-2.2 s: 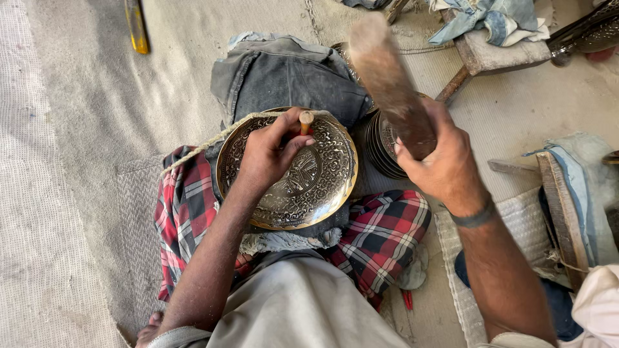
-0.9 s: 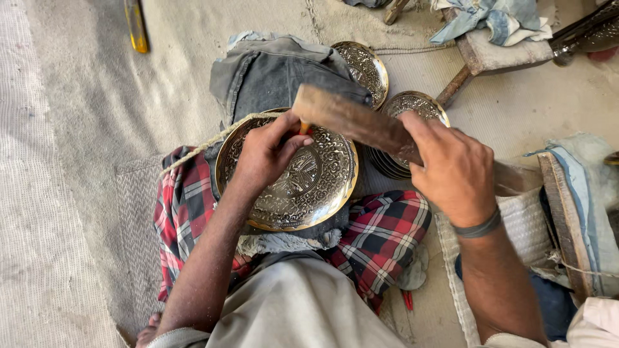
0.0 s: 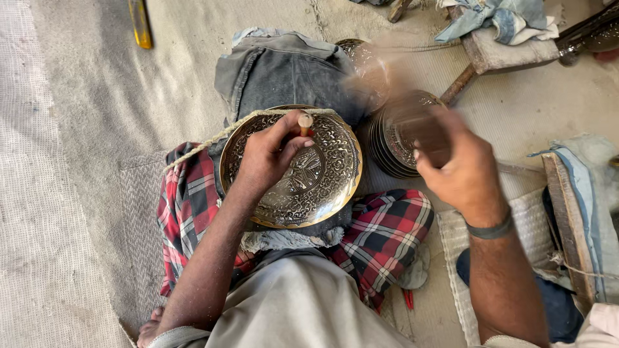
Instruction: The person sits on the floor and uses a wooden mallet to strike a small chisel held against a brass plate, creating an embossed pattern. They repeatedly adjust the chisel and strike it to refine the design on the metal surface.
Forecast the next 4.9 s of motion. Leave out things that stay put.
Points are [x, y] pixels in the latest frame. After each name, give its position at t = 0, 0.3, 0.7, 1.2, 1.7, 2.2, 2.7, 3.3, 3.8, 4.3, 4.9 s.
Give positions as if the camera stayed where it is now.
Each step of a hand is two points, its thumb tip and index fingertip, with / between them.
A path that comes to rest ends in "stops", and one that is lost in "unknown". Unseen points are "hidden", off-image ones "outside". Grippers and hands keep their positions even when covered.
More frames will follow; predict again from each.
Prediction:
wooden mallet stick: [411, 114] [397, 134] [399, 129] [395, 144] [401, 142] [407, 124] [400, 169] [392, 176] [415, 193] [385, 175] [383, 168]
small orange-handled chisel: [304, 130] [306, 130] [308, 131] [310, 131] [308, 132] [309, 131] [310, 130] [342, 144] [343, 145] [341, 143] [334, 142]
left hand: [310, 144]/[306, 116] [310, 144]/[306, 117] [312, 145]/[308, 115] [313, 147]/[310, 114] [313, 147]/[311, 115] [312, 148]/[311, 117] [314, 146]/[312, 112] [337, 153]/[361, 133] [335, 154]/[358, 137] [333, 154]/[354, 133] [328, 155]/[350, 130]
right hand: [417, 153]/[432, 109] [415, 168]/[418, 117] [412, 171]/[426, 120] [420, 172]/[422, 123] [408, 179]/[422, 136] [410, 177]/[418, 125] [382, 203]/[398, 178] [380, 206]/[399, 189] [380, 211]/[402, 192] [387, 212]/[399, 187] [388, 203]/[400, 176]

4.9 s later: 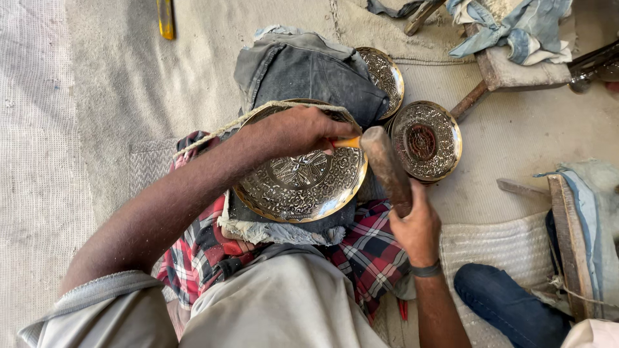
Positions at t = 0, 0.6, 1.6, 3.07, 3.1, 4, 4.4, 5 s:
wooden mallet stick: [390, 173] [390, 166] [409, 163] [390, 133] [392, 122] [391, 123] [393, 130] [446, 110]
small orange-handled chisel: [344, 142] [340, 139] [313, 131] [317, 126] stops
left hand: [338, 153]/[360, 131] [334, 153]/[349, 130] [315, 146]/[317, 116] [319, 141]/[318, 115] [319, 140]/[319, 113] [320, 141]/[323, 113] [321, 140]/[328, 109] [320, 141]/[328, 108]
right hand: [393, 208]/[407, 182] [396, 201]/[413, 172] [368, 197]/[388, 177] [410, 155]/[423, 120] [409, 158]/[421, 121] [408, 156]/[421, 118] [418, 157]/[421, 122] [412, 155]/[433, 132]

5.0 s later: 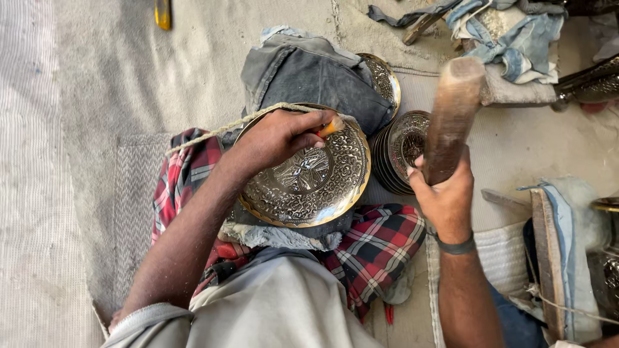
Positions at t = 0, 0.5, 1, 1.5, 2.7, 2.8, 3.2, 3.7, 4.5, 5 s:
wooden mallet stick: [449, 126] [401, 156] [407, 144] [443, 121] [402, 131] [452, 116] [418, 146] [418, 136] [429, 137] [417, 140]
left hand: [327, 147]/[337, 115] [325, 148]/[338, 118] [322, 144]/[327, 111] [321, 142]/[324, 111] [322, 138]/[329, 107] [322, 141]/[328, 108] [326, 143]/[332, 114] stops
right hand: [413, 166]/[434, 145] [409, 190]/[429, 152] [413, 181]/[437, 144] [422, 149]/[435, 125] [420, 165]/[435, 128] [418, 161]/[438, 136] [407, 180]/[431, 148] [420, 171]/[443, 136] [417, 177]/[439, 143] [421, 172]/[441, 137]

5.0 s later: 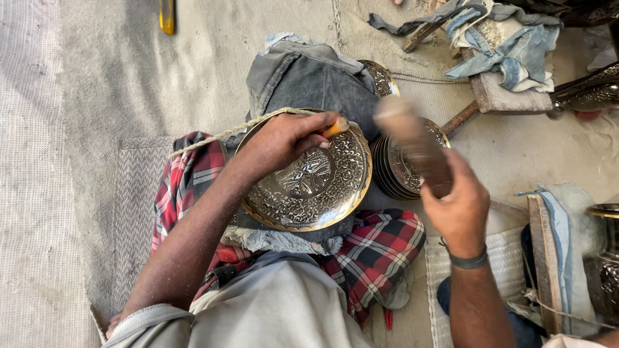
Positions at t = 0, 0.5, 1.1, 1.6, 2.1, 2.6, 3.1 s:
wooden mallet stick: [419, 148] [405, 155] [418, 150] [422, 164] [411, 150] [417, 141] [415, 164]
small orange-handled chisel: [332, 130] [313, 129] [316, 136] [315, 137] [315, 132] [326, 138] [325, 137]
left hand: [330, 145]/[342, 117] [320, 145]/[313, 113] [322, 148]/[315, 118] [321, 147]/[319, 117] [321, 145]/[317, 115] [327, 154]/[330, 123] [327, 152]/[329, 120]
right hand: [421, 179]/[443, 146] [419, 181]/[428, 142] [437, 166]/[435, 123] [435, 179]/[429, 134] [427, 174]/[434, 131] [426, 173]/[442, 133] [433, 184]/[434, 151]

